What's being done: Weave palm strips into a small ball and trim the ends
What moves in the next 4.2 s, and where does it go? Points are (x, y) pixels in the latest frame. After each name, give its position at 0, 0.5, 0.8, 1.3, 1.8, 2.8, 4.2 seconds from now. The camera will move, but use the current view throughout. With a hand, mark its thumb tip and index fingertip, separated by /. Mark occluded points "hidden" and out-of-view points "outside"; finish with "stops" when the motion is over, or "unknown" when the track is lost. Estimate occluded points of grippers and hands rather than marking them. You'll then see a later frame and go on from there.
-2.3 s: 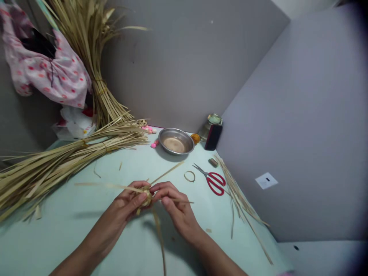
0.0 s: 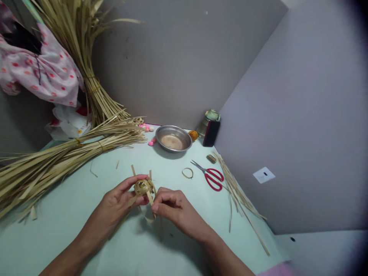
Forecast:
right hand: (148, 205)/(154, 218) (151, 206)/(158, 216) (150, 202)/(155, 215) (153, 198)/(155, 207) (155, 202)/(156, 209) (155, 202)/(155, 208) (150, 192)/(151, 203)

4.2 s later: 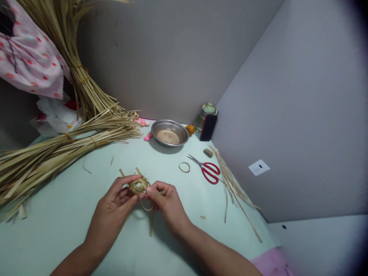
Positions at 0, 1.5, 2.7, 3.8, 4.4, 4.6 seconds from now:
small woven palm-strip ball: (139, 186) (140, 185) (145, 190) (151, 206) (141, 183) (142, 184)
left hand: (144, 190)/(139, 177) (143, 190)/(134, 178) (147, 194)/(143, 184) (151, 207)/(154, 198) (135, 179)/(141, 175) (135, 180)/(140, 176)
right hand: (145, 187)/(146, 198) (146, 189)/(149, 199) (161, 178)/(158, 179) (168, 170)/(170, 173) (166, 179)/(160, 182) (156, 187)/(148, 188)

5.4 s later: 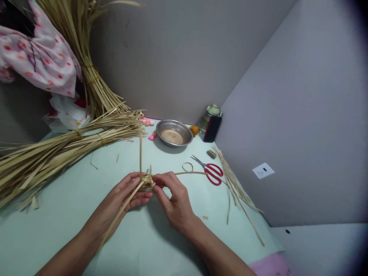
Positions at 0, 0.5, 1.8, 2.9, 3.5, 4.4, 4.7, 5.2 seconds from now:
small woven palm-strip ball: (147, 183) (147, 183) (148, 182) (150, 179) (149, 181) (148, 191) (153, 183) (150, 186)
left hand: (143, 177)/(147, 176) (142, 180)/(147, 176) (143, 181)/(146, 175) (143, 178)/(138, 163) (147, 180)/(149, 170) (146, 186)/(151, 180) (143, 178)/(148, 174) (149, 184)/(151, 178)
right hand: (156, 187)/(150, 180) (157, 187)/(151, 180) (153, 190)/(154, 188) (157, 181)/(156, 176) (157, 179)/(156, 181) (158, 190)/(156, 182) (159, 185)/(161, 186) (167, 180)/(167, 183)

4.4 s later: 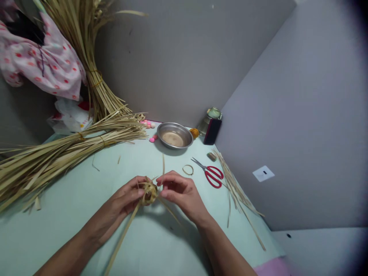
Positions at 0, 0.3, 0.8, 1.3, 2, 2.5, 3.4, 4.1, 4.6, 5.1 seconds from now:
small woven palm-strip ball: (149, 193) (154, 185) (151, 188) (149, 186) (148, 184) (148, 185) (150, 186) stops
left hand: (147, 187)/(151, 182) (144, 180)/(149, 176) (149, 186)/(152, 180) (147, 183)/(150, 180) (146, 183)/(148, 176) (150, 187)/(148, 179) (150, 189)/(148, 181) stops
right hand: (158, 192)/(157, 184) (159, 187)/(162, 188) (168, 182)/(167, 185) (160, 198)/(159, 199) (155, 199)/(160, 208) (157, 193)/(164, 205) (159, 196)/(159, 201) (158, 193)/(159, 199) (155, 191)/(160, 198) (157, 194)/(162, 201)

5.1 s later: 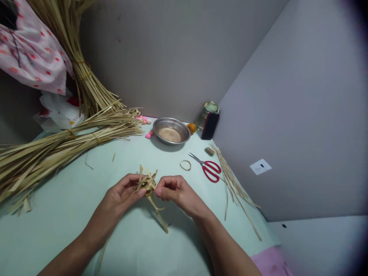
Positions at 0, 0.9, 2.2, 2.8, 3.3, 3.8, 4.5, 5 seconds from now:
small woven palm-strip ball: (147, 184) (148, 184) (145, 183) (150, 194) (157, 200) (150, 191) (157, 177) (145, 181)
left hand: (149, 186)/(148, 179) (149, 186)/(150, 181) (144, 182)/(146, 175) (155, 196)/(157, 191) (159, 205)/(160, 203) (147, 183)/(154, 185) (148, 187)/(146, 177) (139, 180)/(140, 176)
right hand: (152, 191)/(158, 197) (153, 191)/(159, 197) (152, 192)/(156, 199) (155, 185)/(150, 183) (161, 179)/(163, 183) (176, 160)/(174, 164) (162, 169)/(154, 175) (153, 176)/(145, 192)

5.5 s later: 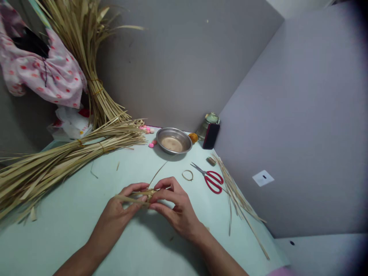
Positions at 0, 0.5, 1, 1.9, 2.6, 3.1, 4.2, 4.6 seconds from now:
small woven palm-strip ball: (149, 197) (154, 191) (150, 195) (145, 193) (143, 190) (144, 190) (147, 192) (149, 192)
left hand: (147, 194)/(147, 187) (139, 184)/(139, 180) (141, 187)/(151, 185) (142, 187)/(141, 173) (139, 185)/(139, 174) (140, 186)/(138, 175) (143, 190)/(141, 176) (146, 193)/(143, 182)
right hand: (149, 206)/(147, 203) (160, 197)/(154, 194) (158, 204)/(148, 203) (145, 220)/(143, 219) (154, 199)/(158, 202) (149, 205)/(154, 213) (151, 205)/(154, 213) (152, 198)/(155, 207)

